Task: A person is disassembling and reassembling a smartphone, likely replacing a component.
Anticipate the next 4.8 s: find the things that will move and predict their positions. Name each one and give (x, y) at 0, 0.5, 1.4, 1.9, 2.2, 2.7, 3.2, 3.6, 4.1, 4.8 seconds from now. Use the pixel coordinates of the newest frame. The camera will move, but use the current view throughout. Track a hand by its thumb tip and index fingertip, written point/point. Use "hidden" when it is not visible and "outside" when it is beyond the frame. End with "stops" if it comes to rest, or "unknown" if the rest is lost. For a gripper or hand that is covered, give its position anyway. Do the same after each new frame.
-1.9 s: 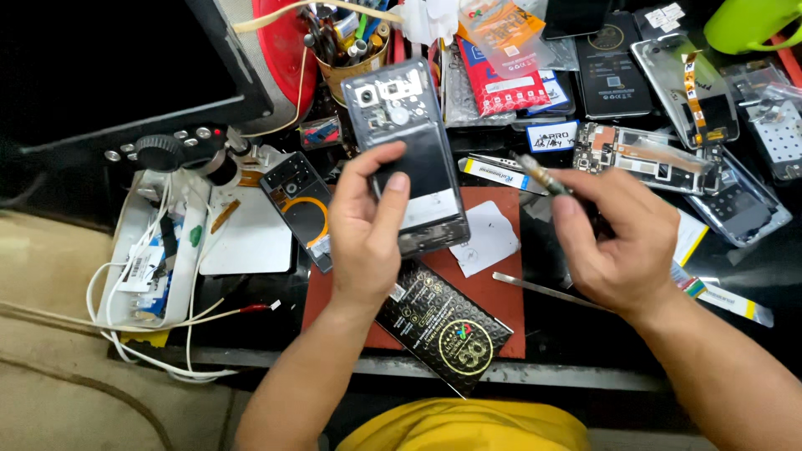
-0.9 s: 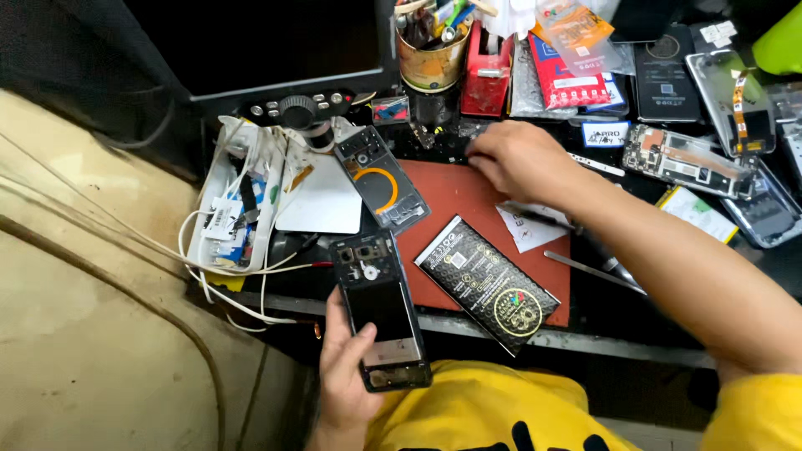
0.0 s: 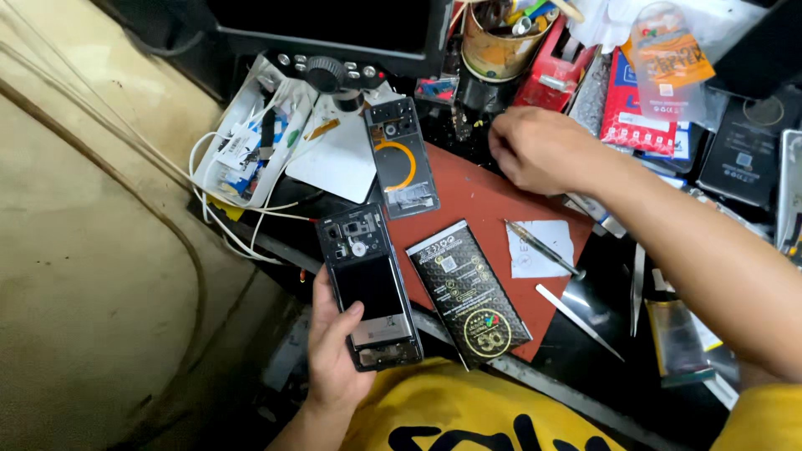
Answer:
opened smartphone body: (368, 288) (315, 334) (294, 314) (327, 303) (333, 291) (393, 272) (418, 259) (410, 273) (399, 274) (442, 294)
phone back cover with orange ring: (401, 159) (401, 159) (393, 158) (396, 149) (416, 158) (476, 218) (474, 235) (476, 234) (467, 242) (501, 293)
left hand: (358, 307)/(342, 253) (298, 355)/(296, 295) (253, 321)/(311, 281) (294, 311)/(336, 263) (322, 304)/(347, 257) (397, 279)/(424, 235) (434, 279)/(435, 229) (440, 287)/(449, 241) (442, 280)/(442, 240) (473, 309)/(475, 290)
right hand: (499, 149)/(504, 153) (482, 173)/(479, 171) (393, 167)/(419, 153) (393, 166)/(426, 110) (421, 158)/(426, 138) (498, 236)/(503, 209) (500, 264)/(505, 240) (500, 252)/(510, 211) (486, 255)/(510, 210) (450, 304)/(427, 275)

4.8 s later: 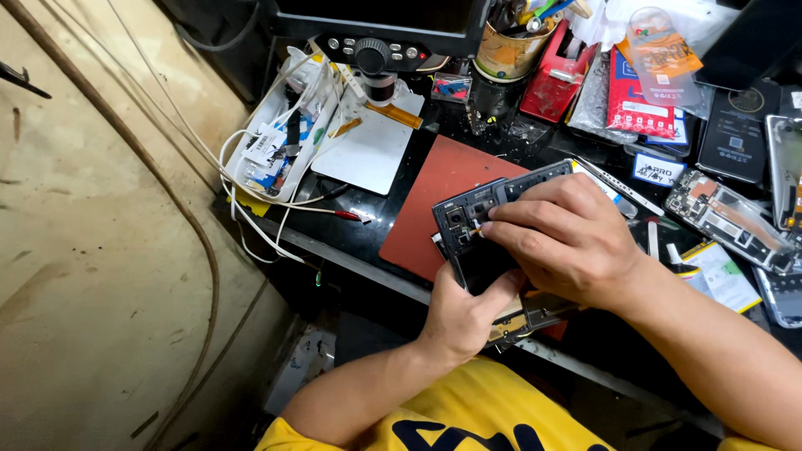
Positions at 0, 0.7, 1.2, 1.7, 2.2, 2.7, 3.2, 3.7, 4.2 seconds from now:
opened smartphone body: (486, 261) (494, 273) (506, 276) (515, 277) (516, 278) (517, 282) stops
phone back cover with orange ring: (551, 244) (552, 265) (566, 275) (575, 277) (576, 276) (579, 282) (577, 284) (579, 280) (567, 297)
left hand: (519, 270)/(518, 255) (525, 287)/(521, 269) (533, 293)/(528, 275) (544, 293)/(537, 276) (543, 294)/(542, 275) (548, 297)/(542, 278) (547, 299)/(540, 278) (545, 295)/(538, 283) (543, 296)/(530, 288)
right hand: (513, 248)/(484, 228) (523, 265)/(491, 241) (537, 266)/(507, 241) (554, 269)/(517, 242) (551, 275)/(519, 244) (557, 273)/(523, 245) (556, 277)/(522, 245) (549, 268)/(520, 240) (542, 262)/(514, 243)

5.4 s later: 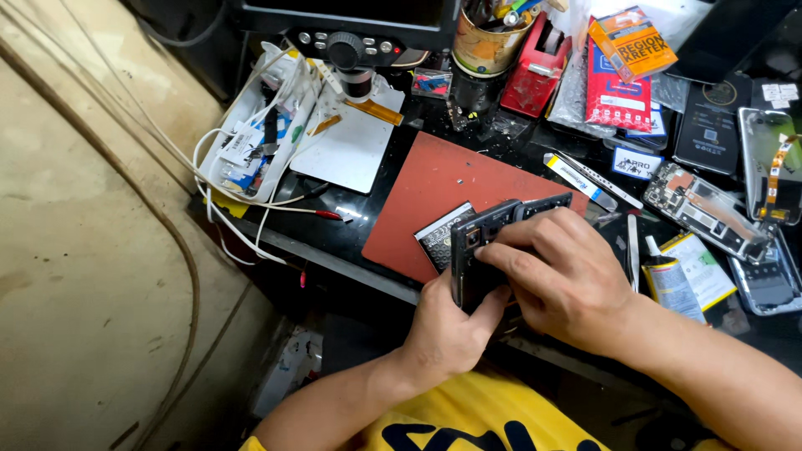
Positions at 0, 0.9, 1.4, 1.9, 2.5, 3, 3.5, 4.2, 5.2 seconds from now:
opened smartphone body: (482, 269) (456, 263) (414, 258) (294, 260) (367, 244) (449, 258) (412, 263) (370, 264) (467, 297)
phone back cover with orange ring: (541, 232) (521, 226) (471, 227) (343, 238) (425, 233) (517, 263) (475, 259) (429, 256) (532, 309)
flat metal pry tool: hidden hidden hidden (583, 291) (583, 291) (583, 291) (583, 291) (583, 291) (574, 219)
tiny metal connector bracket: (475, 182) (475, 182) (475, 182) (475, 182) (524, 188) (569, 193) (536, 193) (505, 192) (505, 192)
left hand: (503, 289)/(492, 271) (480, 290)/(467, 295) (455, 286)/(449, 262) (325, 263)/(308, 228) (396, 253)/(403, 237) (478, 274)/(482, 264) (447, 277)/(441, 262) (403, 273)/(405, 251) (497, 317)/(502, 286)
right hand: (516, 259)/(481, 250) (480, 260)/(452, 246) (460, 266)/(441, 247) (491, 186)/(486, 180) (478, 178)/(476, 176) (579, 200)/(579, 192) (579, 187)/(572, 184) (551, 212)/(552, 205) (530, 239)/(532, 235)

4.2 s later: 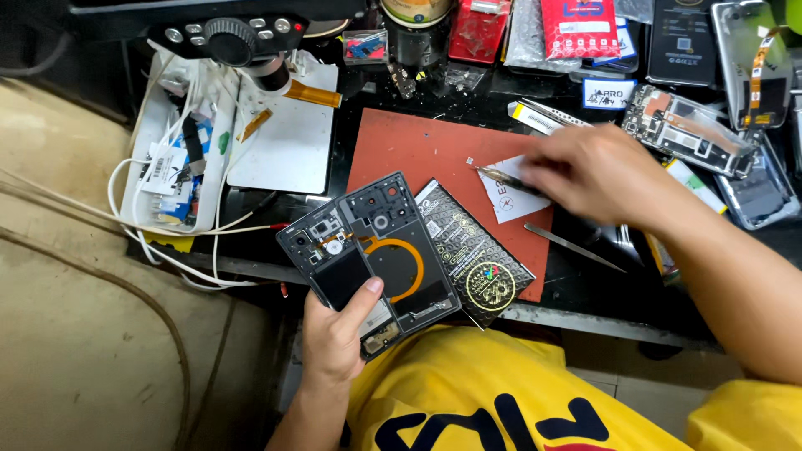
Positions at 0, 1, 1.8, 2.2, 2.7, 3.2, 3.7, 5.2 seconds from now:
opened smartphone body: (338, 278) (448, 302) (456, 307) (447, 302) (292, 285) (319, 282) (360, 266) (445, 283)
phone back cover with orange ring: (401, 254) (521, 303) (530, 310) (522, 304) (352, 255) (383, 257) (419, 248) (522, 276)
flat metal pry tool: (574, 248) (550, 206) (564, 215) (579, 203) (604, 220) (592, 221) hidden hidden
tiny metal connector bracket: (470, 160) (470, 160) (470, 160) (470, 160) (470, 160) hidden hidden (600, 203)
left hand: (377, 281)/(374, 254) (484, 320)/(484, 280) (491, 328)/(489, 284) (485, 322)/(473, 313) (332, 289)/(316, 250) (357, 287)/(350, 261) (384, 275)/(389, 256) (486, 295)/(484, 277)
right hand: (525, 176)/(525, 166) (503, 241)/(504, 234) (506, 245)/(502, 240) (519, 233)/(518, 226) (588, 237)/(628, 238) (475, 162)/(468, 160) (476, 169)/(482, 163) (599, 213)/(603, 201)

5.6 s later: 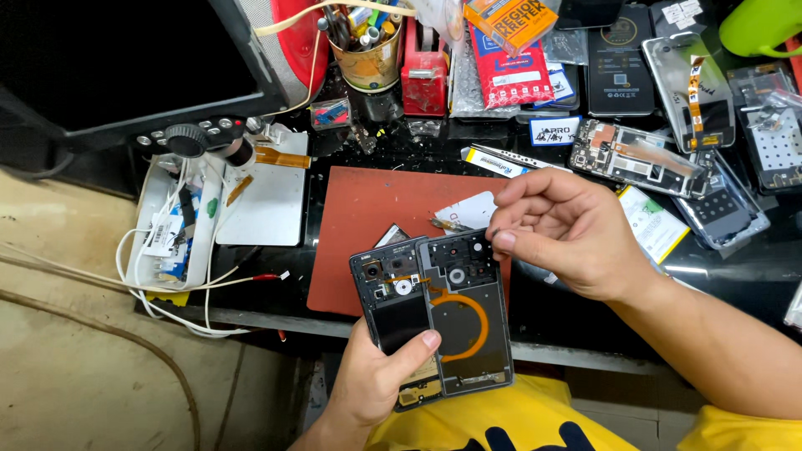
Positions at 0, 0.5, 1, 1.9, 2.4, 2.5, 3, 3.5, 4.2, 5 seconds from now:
opened smartphone body: (397, 323) (395, 316) (399, 305) (405, 311) (407, 314) (408, 315) (410, 318) (414, 314) stops
phone back cover with orange ring: (467, 313) (464, 305) (463, 294) (469, 300) (468, 304) (468, 304) (465, 311) (467, 307) (464, 256) (463, 252)
tiny metal connector bracket: (490, 237) (482, 223) (473, 236) (457, 259) (447, 261) (435, 267) (406, 290) (392, 293) (346, 308) hidden
left hand: (433, 331)/(434, 311) (430, 324)/(437, 301) (430, 315)/(433, 293) (434, 321)/(441, 300) (435, 323)/(440, 301) (437, 324)/(440, 299) (438, 329)/(441, 302) (442, 322)/(442, 294) (442, 319)/(438, 293) (444, 319)/(439, 311)
right hand: (499, 241)/(500, 202) (496, 231)/(484, 215) (488, 247)/(484, 236) (484, 260)/(501, 244) (482, 253)/(469, 256) (477, 258)/(460, 256) (450, 273)/(446, 272) (442, 275)/(425, 273) (392, 313)/(412, 326) (402, 340)/(411, 322)

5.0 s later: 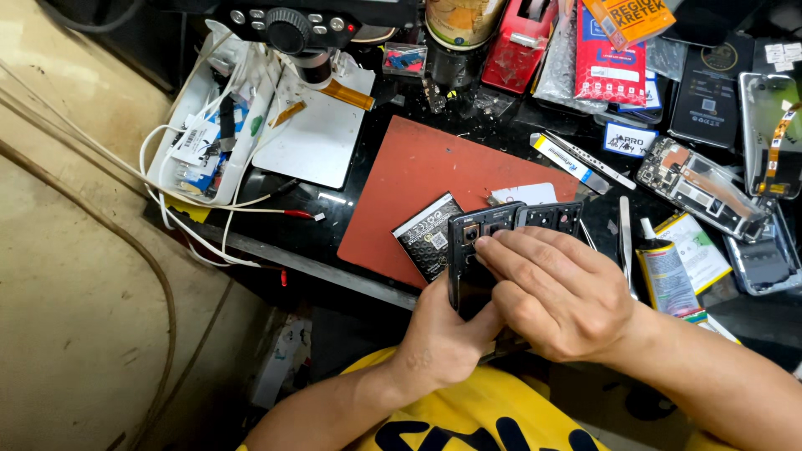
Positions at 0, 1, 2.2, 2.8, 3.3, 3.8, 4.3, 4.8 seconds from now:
opened smartphone body: (476, 278) (478, 288) (480, 301) (410, 276) (408, 266) (440, 271) (480, 272) (484, 273)
phone back cover with orange ring: (550, 232) (547, 276) (532, 320) (485, 270) (483, 259) (515, 273) (548, 282) (552, 282)
flat metal pry tool: (589, 238) (589, 238) (589, 238) (589, 238) (621, 229) (698, 211) (684, 119) (680, 132)
left hand: (514, 295)/(503, 286) (510, 306)/(499, 298) (506, 323)/(494, 307) (448, 291)/(445, 278) (446, 280)/(441, 254) (472, 288)/(474, 265) (510, 288)/(509, 249) (516, 288)/(510, 259)
right hand: (508, 303)/(506, 287) (517, 310)/(509, 298) (509, 299)/(476, 263) (615, 233)/(611, 217) (638, 248)/(622, 230) (743, 198)/(728, 188) (539, 224)/(551, 214) (531, 215)/(539, 212)

